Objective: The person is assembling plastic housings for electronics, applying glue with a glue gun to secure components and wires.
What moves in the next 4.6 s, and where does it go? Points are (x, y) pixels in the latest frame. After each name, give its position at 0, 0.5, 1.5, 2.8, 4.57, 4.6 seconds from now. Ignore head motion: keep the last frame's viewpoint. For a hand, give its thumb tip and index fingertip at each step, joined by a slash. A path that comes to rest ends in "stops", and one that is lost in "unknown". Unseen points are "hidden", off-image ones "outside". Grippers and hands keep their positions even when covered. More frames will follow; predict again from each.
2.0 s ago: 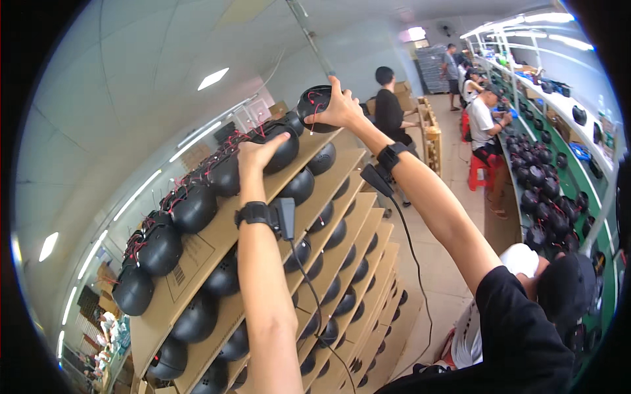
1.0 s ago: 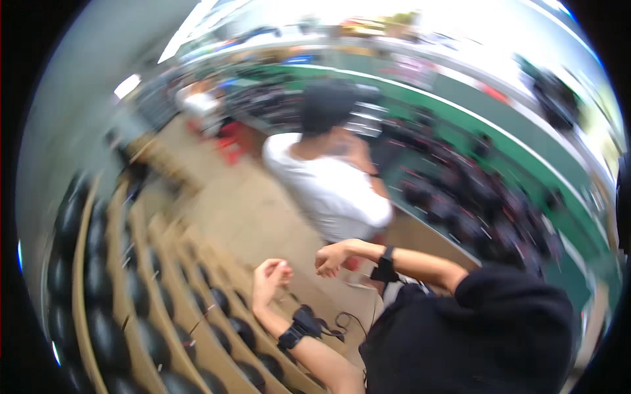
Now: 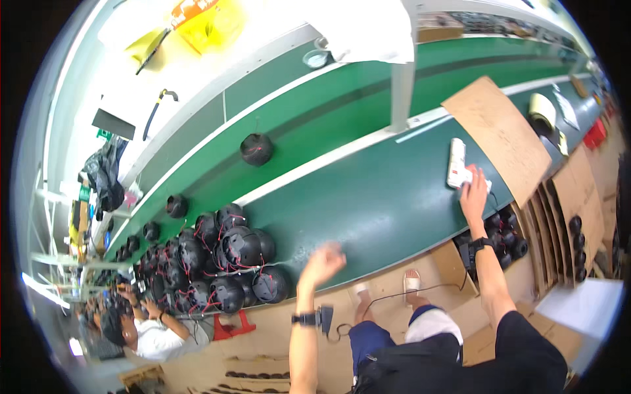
white glue gun: (460, 167) (435, 159) (446, 165) (421, 243) (424, 252) (423, 250)
round black housing with wires: (256, 149) (247, 149) (362, 217) (368, 208) (365, 217) (365, 217)
left hand: (344, 261)/(338, 250) (263, 149)/(232, 154) (369, 241)/(363, 232) (354, 205)/(351, 205) (350, 208)/(348, 204) (349, 208)/(348, 205)
right hand: (468, 184)/(474, 171) (467, 178)/(470, 167) (479, 188)/(478, 173) (413, 238)/(411, 230) (421, 242)/(420, 233) (422, 242)/(421, 233)

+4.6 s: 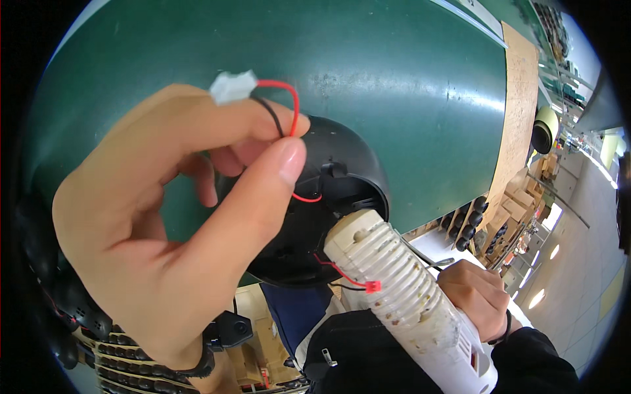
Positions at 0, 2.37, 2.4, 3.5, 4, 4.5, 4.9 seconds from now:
white glue gun: (409, 295) (440, 138) (442, 140) (396, 314) (401, 318) (405, 317) (451, 299)
round black housing with wires: (311, 202) outside stops
round black housing with wires: hidden hidden (106, 44) (257, 162) (242, 168) (242, 174) (272, 164)
left hand: (251, 152)/(247, 133) (68, 108)/(56, 83) (105, 161)/(90, 124) (196, 178)/(185, 152) (182, 193)/(160, 175) (204, 340)/(169, 317) (235, 275)/(172, 171)
right hand: (431, 308)/(439, 289) (428, 166)/(448, 147) (429, 166)/(449, 147) (419, 335)/(422, 315) (422, 340)/(424, 323) (422, 340)/(423, 324) (445, 319)/(453, 298)

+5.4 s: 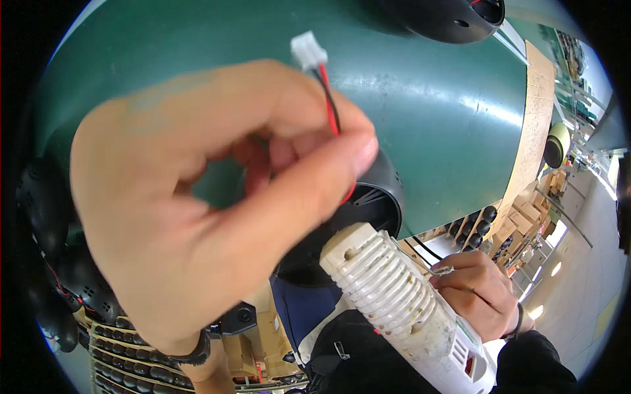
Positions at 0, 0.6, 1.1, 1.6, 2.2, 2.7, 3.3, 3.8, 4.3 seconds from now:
white glue gun: (406, 305) (424, 298) (438, 302) (470, 297) (478, 106) hidden hidden hidden hidden
round black housing with wires: (444, 14) (444, 14) (444, 14) (444, 14) (444, 14) outside hidden hidden hidden
round black housing with wires: (330, 212) (346, 196) (331, 200) (328, 204) (328, 181) (253, 268) outside hidden outside
left hand: (309, 147)/(294, 121) (292, 130)/(288, 107) (258, 192)/(255, 161) (208, 226)/(213, 146) (362, 221)/(296, 132) (310, 288)/(180, 257) outside unknown
right hand: (435, 301)/(435, 288) (447, 303)/(458, 286) (451, 310)/(459, 290) (469, 312)/(481, 288) (466, 121)/(488, 90) outside unknown

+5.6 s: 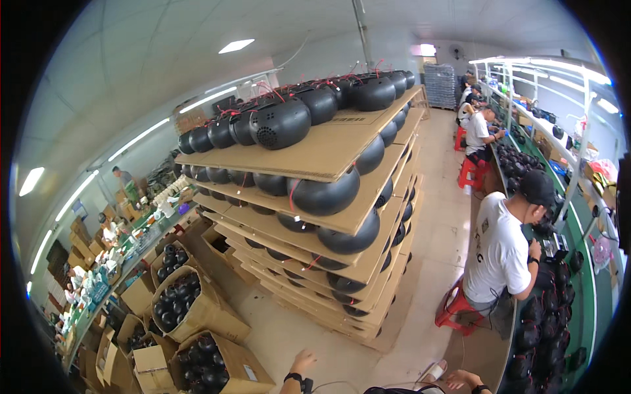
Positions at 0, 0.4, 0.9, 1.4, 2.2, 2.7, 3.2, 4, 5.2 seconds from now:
left hand: (315, 355)/(313, 354) (333, 367)/(331, 360) outside outside outside outside outside outside outside
right hand: (451, 378)/(447, 378) outside unknown

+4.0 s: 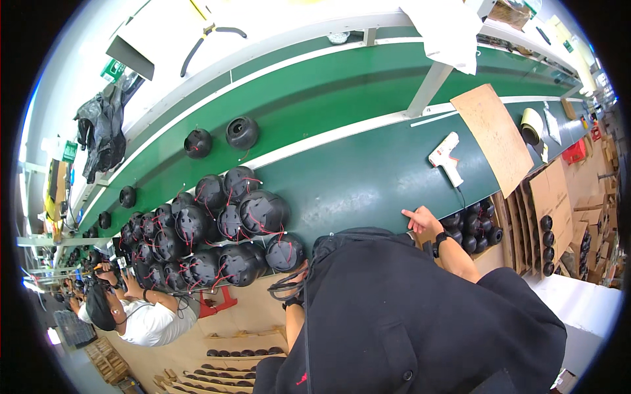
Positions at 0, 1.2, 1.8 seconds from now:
white glue gun: (446, 157) (446, 157) (464, 174)
round black housing with wires: (242, 132) (242, 132) (260, 126)
left hand: (305, 280)/(306, 285) (327, 264)/(326, 266) (286, 130)/(259, 118)
right hand: (403, 212)/(412, 227) (448, 181)/(456, 162) (469, 195)/(470, 182)

